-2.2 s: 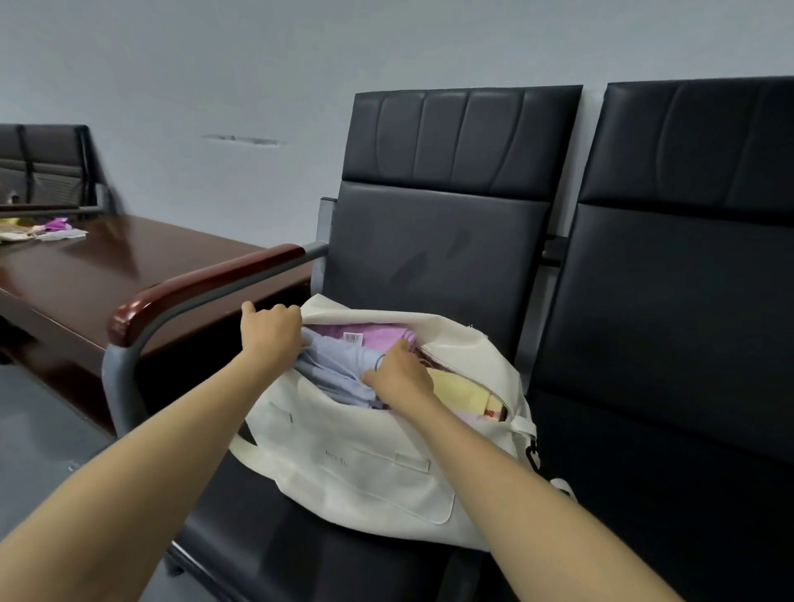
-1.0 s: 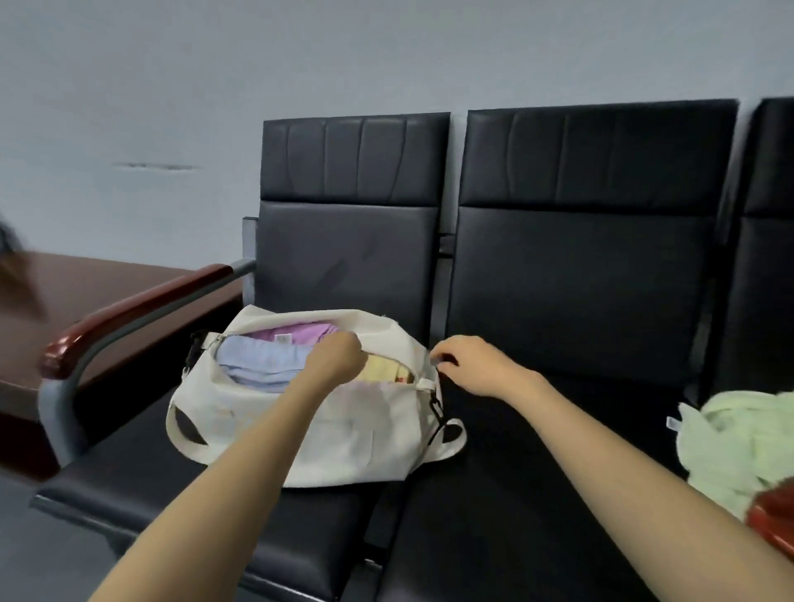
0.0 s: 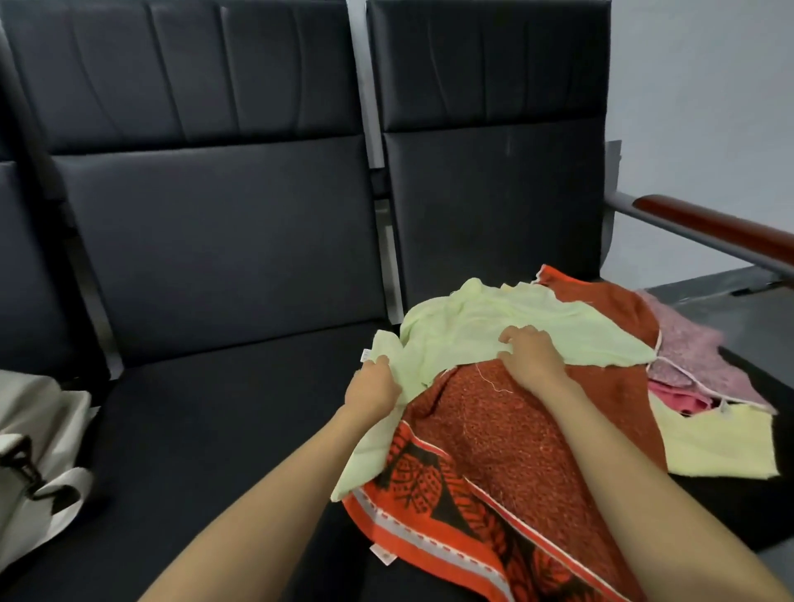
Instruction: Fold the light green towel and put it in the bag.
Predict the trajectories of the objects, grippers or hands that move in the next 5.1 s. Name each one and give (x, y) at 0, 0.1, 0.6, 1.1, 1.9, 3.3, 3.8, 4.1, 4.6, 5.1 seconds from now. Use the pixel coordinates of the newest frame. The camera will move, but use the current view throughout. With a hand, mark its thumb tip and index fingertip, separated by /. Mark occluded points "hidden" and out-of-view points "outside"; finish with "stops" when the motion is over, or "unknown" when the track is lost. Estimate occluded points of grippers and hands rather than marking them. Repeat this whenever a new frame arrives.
light green towel: (471, 333) (471, 332) (362, 337) outside (232, 487) (127, 521) outside outside (82, 598) (19, 562)
left hand: (393, 382)/(385, 369) (392, 376)/(385, 374) (276, 289)/(276, 296) outside (193, 459)/(211, 455) outside/(19, 537) outside outside outside outside
right hand: (506, 347)/(502, 335) (508, 338)/(503, 335) (433, 230)/(427, 238) (228, 253)/(216, 266) (288, 361)/(295, 377) (273, 509)/(280, 472) (222, 523)/(192, 525) (116, 521)/(133, 537) (361, 426)/(356, 437) (333, 347)/(320, 362)

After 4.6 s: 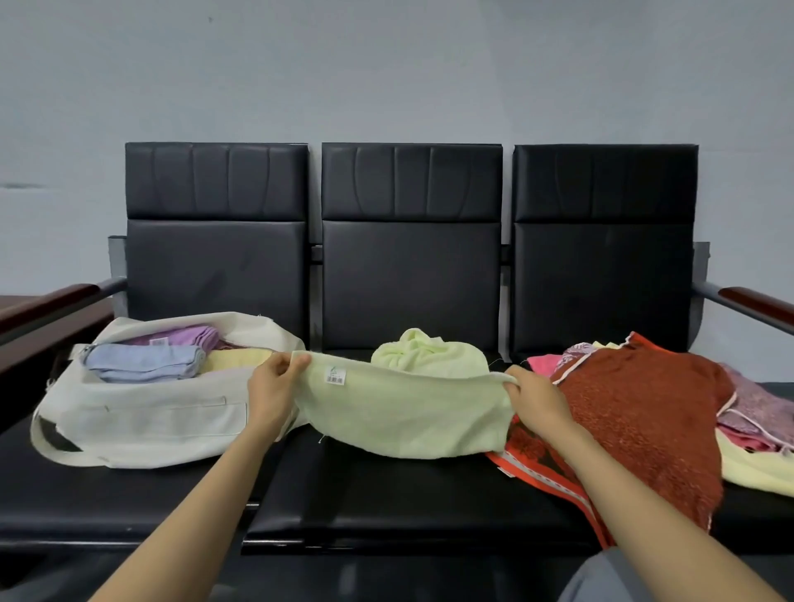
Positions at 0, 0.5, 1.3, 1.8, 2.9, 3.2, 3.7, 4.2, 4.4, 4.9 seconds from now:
light green towel: (407, 400) (410, 368) (413, 332) (420, 446) (419, 444) (416, 430) (417, 341) (415, 347) (413, 358) (415, 312)
left hand: (305, 353)/(307, 367) (313, 325)/(307, 341) (292, 293)/(299, 308) (336, 409)/(333, 419) (343, 429)/(336, 430) (344, 399)/(335, 384) (321, 293)/(322, 278) (297, 203)/(293, 196) (299, 205)/(298, 199) (308, 214)/(303, 198)
right hand: (509, 379)/(504, 387) (512, 325)/(502, 333) (540, 285)/(534, 311) (503, 422)/(517, 434) (499, 432)/(501, 431) (492, 406)/(492, 384) (522, 310)/(511, 282) (556, 223)/(544, 207) (543, 226)/(534, 220) (543, 229)/(536, 207)

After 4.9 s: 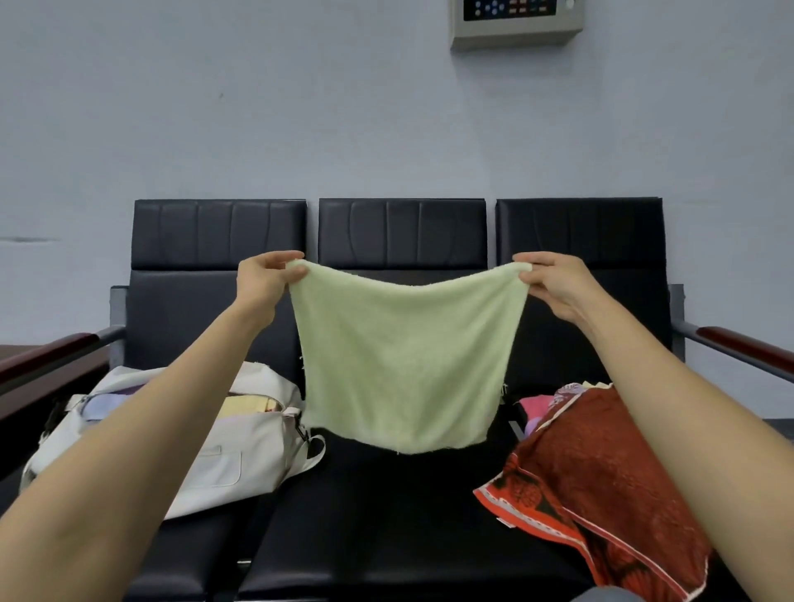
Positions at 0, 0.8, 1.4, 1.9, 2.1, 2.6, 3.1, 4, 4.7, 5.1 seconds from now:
light green towel: (407, 357) (399, 387) (401, 380) (413, 455) (415, 468) (416, 496) (413, 500) (395, 491) (427, 498) (430, 497)
left hand: (308, 269)/(303, 254) (303, 283)/(299, 270) (294, 291)/(278, 292) (329, 333)/(324, 329) (337, 392)/(332, 386) (314, 503)/(319, 499) (330, 482)/(306, 495) (372, 438)/(370, 406) (421, 458)/(429, 448) (394, 482)/(376, 480)
right hand: (522, 280)/(515, 260) (498, 277)/(493, 273) (520, 278)/(513, 286) (505, 338)/(498, 337) (495, 389)/(490, 387) (522, 516)/(518, 515) (462, 495)/(458, 494) (386, 499)/(381, 477) (445, 475)/(446, 478) (462, 486)/(466, 480)

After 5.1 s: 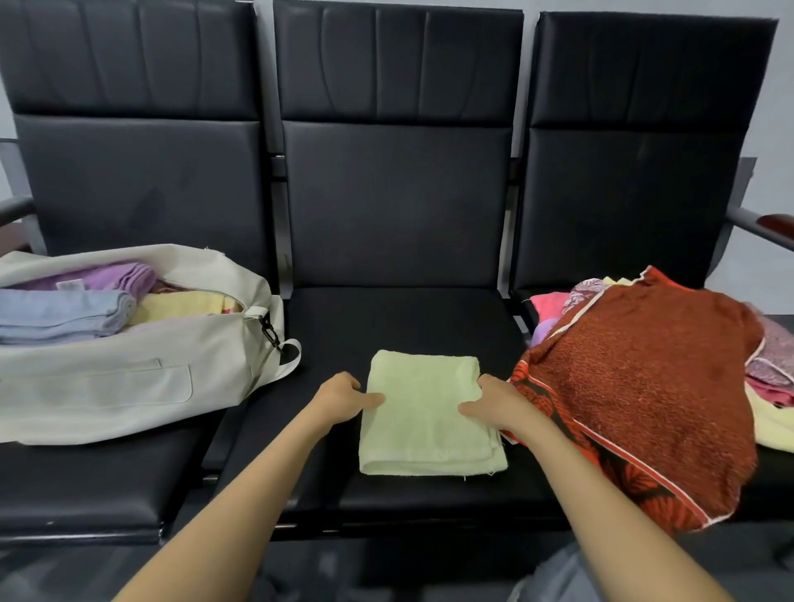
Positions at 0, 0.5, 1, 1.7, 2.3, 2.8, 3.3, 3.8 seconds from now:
light green towel: (427, 413) (425, 414) (402, 376) (374, 349) (225, 289) (50, 287) (79, 308) (126, 277)
left hand: (384, 397)/(363, 393) (396, 408)/(374, 408) (357, 344)/(356, 316) (333, 369)/(326, 341) (177, 288)/(175, 268) outside (23, 292)/(16, 293) (62, 264)/(50, 274)
right hand: (465, 403)/(469, 393) (443, 409)/(459, 400) (431, 349)/(438, 310) (413, 348)/(417, 328) (269, 280)/(276, 270) (92, 276)/(111, 260) (113, 304)/(119, 303) (142, 273)/(167, 266)

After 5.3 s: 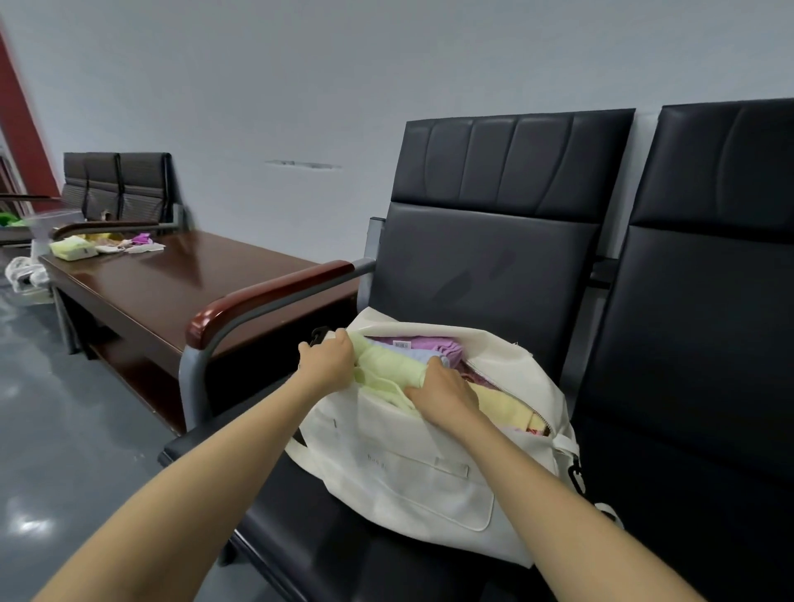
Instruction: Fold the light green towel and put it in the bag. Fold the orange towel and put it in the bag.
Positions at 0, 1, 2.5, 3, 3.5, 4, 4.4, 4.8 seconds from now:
light green towel: (385, 370) (392, 394) hidden hidden (378, 382) stops
left hand: (337, 354)/(338, 343) (382, 365)/(374, 379) outside outside (667, 566)/(606, 528) outside outside outside
right hand: (410, 383)/(431, 365) (413, 401)/(407, 410) unknown

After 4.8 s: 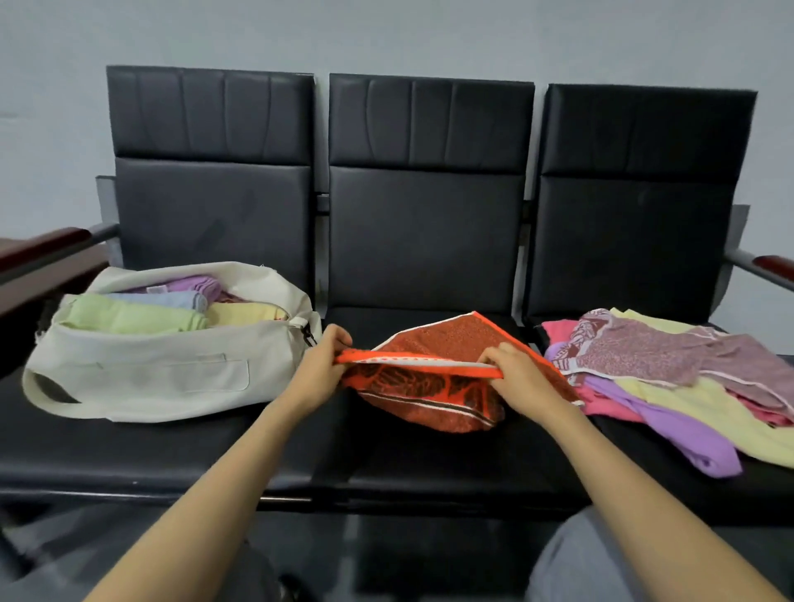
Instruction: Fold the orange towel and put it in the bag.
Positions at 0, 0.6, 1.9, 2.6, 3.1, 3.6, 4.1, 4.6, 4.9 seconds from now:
orange leaf-patterned towel: (440, 372) (432, 369) (428, 368) (437, 391) (439, 391) (445, 411) (440, 416) (441, 416) (448, 409)
left hand: (345, 363)/(351, 349) (333, 322)/(322, 322) (319, 410)/(336, 385) (340, 358)/(340, 378) (363, 390)/(360, 395) (356, 424)/(359, 387) (343, 426)/(355, 400) (358, 422)/(360, 390) (362, 401)/(362, 359)
right hand: (488, 374)/(477, 373) (534, 296)/(524, 293) (516, 378)/(508, 389) (523, 369)/(517, 370) (504, 396)/(508, 391) (517, 403)/(501, 385) (532, 427)/(517, 407) (522, 402)/(506, 373) (533, 396)/(517, 359)

